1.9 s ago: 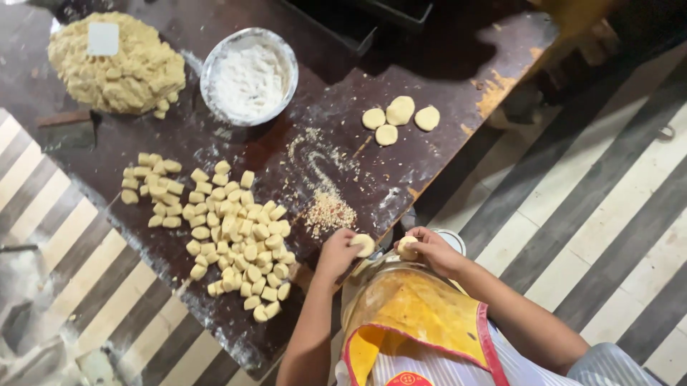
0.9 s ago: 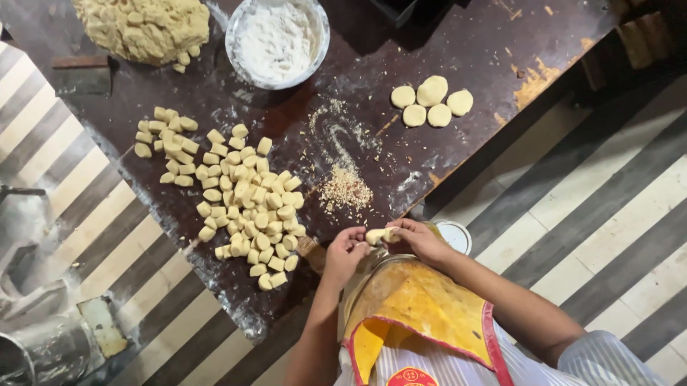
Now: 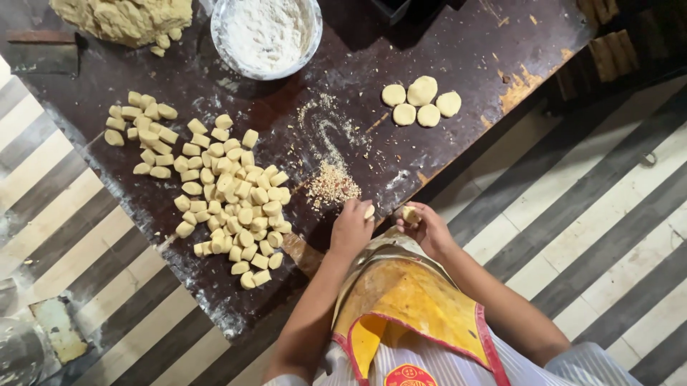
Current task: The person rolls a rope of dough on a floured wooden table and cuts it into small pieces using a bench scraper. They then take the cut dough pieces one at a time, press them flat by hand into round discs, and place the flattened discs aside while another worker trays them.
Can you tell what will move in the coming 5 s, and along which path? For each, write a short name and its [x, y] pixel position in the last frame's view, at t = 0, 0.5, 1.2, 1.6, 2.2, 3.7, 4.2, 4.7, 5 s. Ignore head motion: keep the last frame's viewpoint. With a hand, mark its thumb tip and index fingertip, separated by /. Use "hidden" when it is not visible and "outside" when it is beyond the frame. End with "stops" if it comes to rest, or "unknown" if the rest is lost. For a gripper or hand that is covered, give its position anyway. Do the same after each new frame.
small dough piece: [369, 212] [325, 228] [329, 228] [332, 197] hidden [400, 129] [490, 26] stops
small dough piece: [410, 214] [419, 217] [415, 221] [418, 227] [418, 227] [419, 216] [426, 194] [370, 215] [372, 195]
left hand: [371, 219]/[368, 201] [335, 232]/[320, 216] [335, 230]/[322, 217] [335, 202]/[324, 190] [330, 208]/[308, 189] [391, 155]/[384, 138] [432, 204]/[425, 186] [383, 213]/[362, 203] [376, 196]/[363, 188]
right hand: [417, 208]/[409, 203] [424, 209]/[416, 207] [420, 214]/[413, 212] [422, 219]/[415, 217] [421, 220]/[414, 219] [424, 210]/[419, 209] [439, 198]/[429, 187] [471, 182]/[466, 159] [476, 189]/[466, 164]

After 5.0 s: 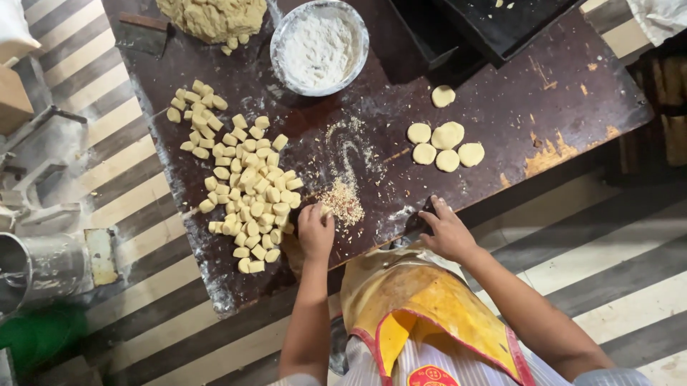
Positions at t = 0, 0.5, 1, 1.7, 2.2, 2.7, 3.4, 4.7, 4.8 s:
small dough piece: [325, 212] [321, 237] [325, 238] [325, 241] [347, 235] [491, 140] [483, 103] stops
small dough piece: hidden hidden hidden hidden hidden hidden [266, 265] [266, 226] [285, 208]
small dough piece: hidden hidden hidden hidden hidden hidden hidden [289, 251] [318, 241]
left hand: [328, 215]/[319, 203] [325, 233]/[310, 219] [316, 207]/[291, 194] [315, 213]/[299, 200] [347, 233]/[341, 227] [354, 235]/[346, 226] [275, 269]/[260, 256] [275, 228]/[262, 219] [293, 210]/[280, 200]
right hand: [423, 238]/[422, 212] [422, 239]/[421, 209] [423, 236]/[419, 209] [423, 237]/[421, 211] [390, 228]/[385, 221] [490, 142]/[487, 135] [291, 265]/[270, 254] [307, 255]/[287, 252] [313, 231]/[303, 225]

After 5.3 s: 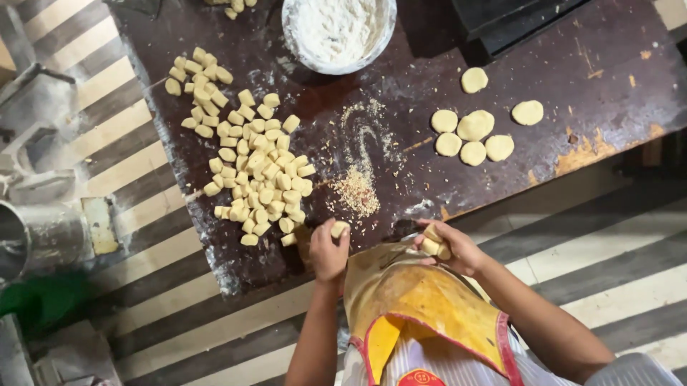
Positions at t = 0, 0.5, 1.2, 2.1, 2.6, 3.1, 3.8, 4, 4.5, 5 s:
small dough piece: [339, 229] [341, 239] [340, 249] [419, 124] stops
small dough piece: [433, 233] [441, 234] [455, 244] [411, 236] [352, 214] [319, 239] [319, 239] [316, 241] [406, 194] [458, 87]
small dough piece: [429, 247] [435, 249] [453, 257] [427, 251] [413, 248] [422, 243] [424, 246] [425, 245] [420, 257] [404, 247]
small dough piece: [443, 252] [447, 256] [467, 264] hidden hidden hidden [436, 260] hidden hidden hidden
left hand: [345, 231]/[333, 220] [336, 201]/[308, 185] [338, 241]/[323, 233] [414, 247]/[414, 224] [359, 217]/[350, 204] [313, 220]/[292, 211] [306, 208]/[294, 197] [314, 233]/[302, 229] [400, 201]/[401, 187] [400, 254]/[405, 237]
right hand: [438, 223]/[416, 226] [449, 221]/[426, 221] [461, 234]/[446, 233] [416, 230]/[405, 226] [410, 237]/[404, 239] [422, 238]/[416, 237] [426, 240]/[417, 246] [426, 242]/[418, 244] [422, 251]/[416, 255] [407, 245]/[401, 249]

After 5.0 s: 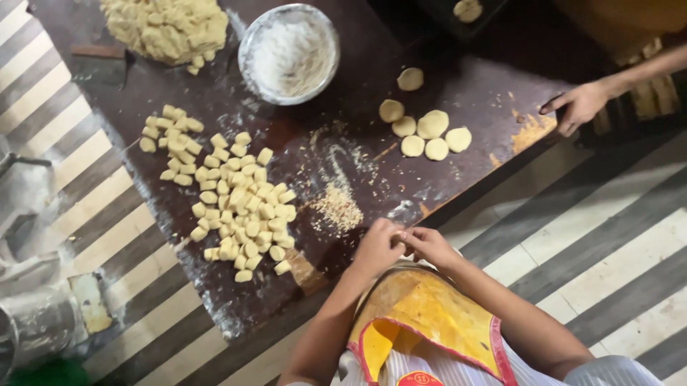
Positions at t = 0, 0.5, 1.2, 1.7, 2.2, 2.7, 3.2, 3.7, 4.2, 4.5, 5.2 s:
small dough piece: [401, 238] [335, 233] [330, 252] [317, 250] [388, 198] [413, 103] [413, 103] [413, 103] [413, 103] [413, 103] hidden
small dough piece: hidden hidden [414, 257] [413, 254] [416, 250] [387, 247] [323, 239] [321, 240] [319, 242] [330, 243] [455, 97]
left hand: [399, 245]/[399, 229] [342, 236]/[331, 222] [330, 216]/[309, 198] [316, 248]/[302, 238] [382, 204]/[384, 191] [386, 254]/[387, 237] [331, 241]/[319, 229] [323, 210]/[300, 191] [300, 224]/[293, 217] [332, 245]/[323, 242] [311, 267]/[297, 256]
right hand: [403, 237]/[400, 242] [400, 239]/[397, 247] [413, 244]/[404, 242] [418, 251]/[408, 240] [418, 246]/[410, 242] [391, 247]/[388, 232] [396, 242]/[392, 234] [403, 245]/[400, 237] [406, 246]/[402, 238] [394, 247]/[389, 239] [437, 143]/[438, 135]

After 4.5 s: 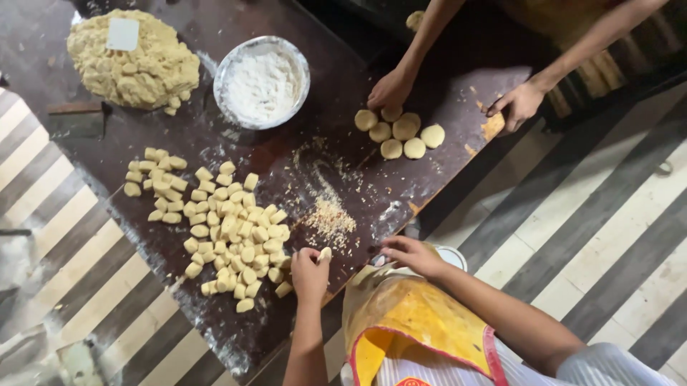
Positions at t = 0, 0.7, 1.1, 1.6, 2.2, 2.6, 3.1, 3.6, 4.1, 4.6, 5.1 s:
small dough piece: [324, 255] [422, 95] [422, 95] [422, 95] hidden hidden hidden hidden hidden hidden hidden
small dough piece: hidden [297, 279] [295, 291] [281, 309] [282, 310] [308, 264] [331, 259] [327, 258] [324, 257] [357, 235] [395, 81]
small dough piece: hidden hidden hidden hidden hidden [346, 252] [428, 232] [411, 233] [417, 233] [424, 227] [417, 238]
small dough piece: hidden hidden hidden hidden hidden [357, 260] [431, 251] [419, 253] [426, 250] [432, 243] [419, 240]
small dough piece: hidden hidden hidden hidden hidden [369, 261] [444, 258] [434, 255] [440, 257] [444, 253] [432, 250]
left hand: [327, 257]/[318, 255] [308, 282]/[293, 274] [300, 286]/[283, 283] [294, 301]/[282, 303] [290, 305]/[272, 305] [314, 262]/[297, 254] [339, 258]/[325, 249] [321, 225]/[293, 212] [302, 231]/[286, 225] [356, 233]/[351, 225] [420, 248]/[422, 219]
right hand: [388, 249]/[382, 242] [413, 141]/[413, 133] [305, 274]/[279, 273] [292, 279]/[275, 255] [305, 278]/[287, 276] [346, 244]/[331, 243] [432, 241]/[418, 228] [417, 237]/[404, 233] [418, 231]/[409, 230] [428, 226]/[417, 228] [420, 232]/[415, 235]

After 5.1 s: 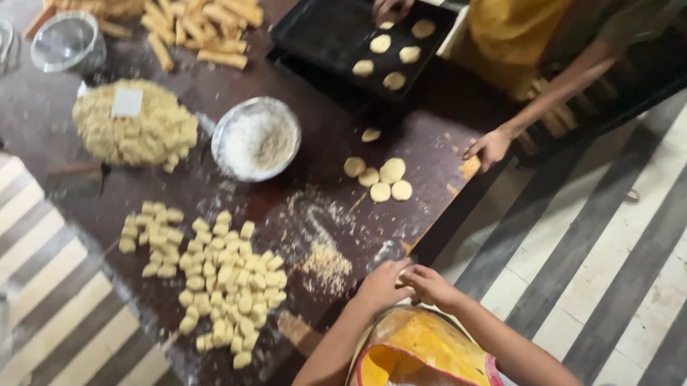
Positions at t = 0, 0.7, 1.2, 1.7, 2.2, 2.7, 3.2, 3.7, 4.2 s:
small dough piece: [403, 279] [318, 263] [308, 287] [314, 288] [305, 292] [368, 271] [405, 149] stops
small dough piece: [404, 281] [387, 278] [394, 276] [393, 279] [388, 279] [402, 275] [379, 270] [296, 294] [313, 270]
small dough piece: [417, 290] [402, 287] [408, 286] [406, 289] [405, 289] hidden hidden hidden hidden
left hand: [406, 289]/[405, 261] [323, 270]/[309, 257] [315, 288]/[303, 276] [304, 257]/[281, 244] [294, 287]/[284, 281] [369, 268]/[369, 258] [384, 284]/[384, 261] [303, 295]/[288, 283] [317, 273]/[307, 261]
right hand: [405, 273]/[401, 276] [388, 284]/[380, 275] [394, 277]/[387, 269] [392, 272]/[382, 271] [397, 278]/[384, 266] [406, 274]/[396, 267] [381, 272]/[374, 267] [366, 269]/[361, 266] [379, 269]/[375, 268]

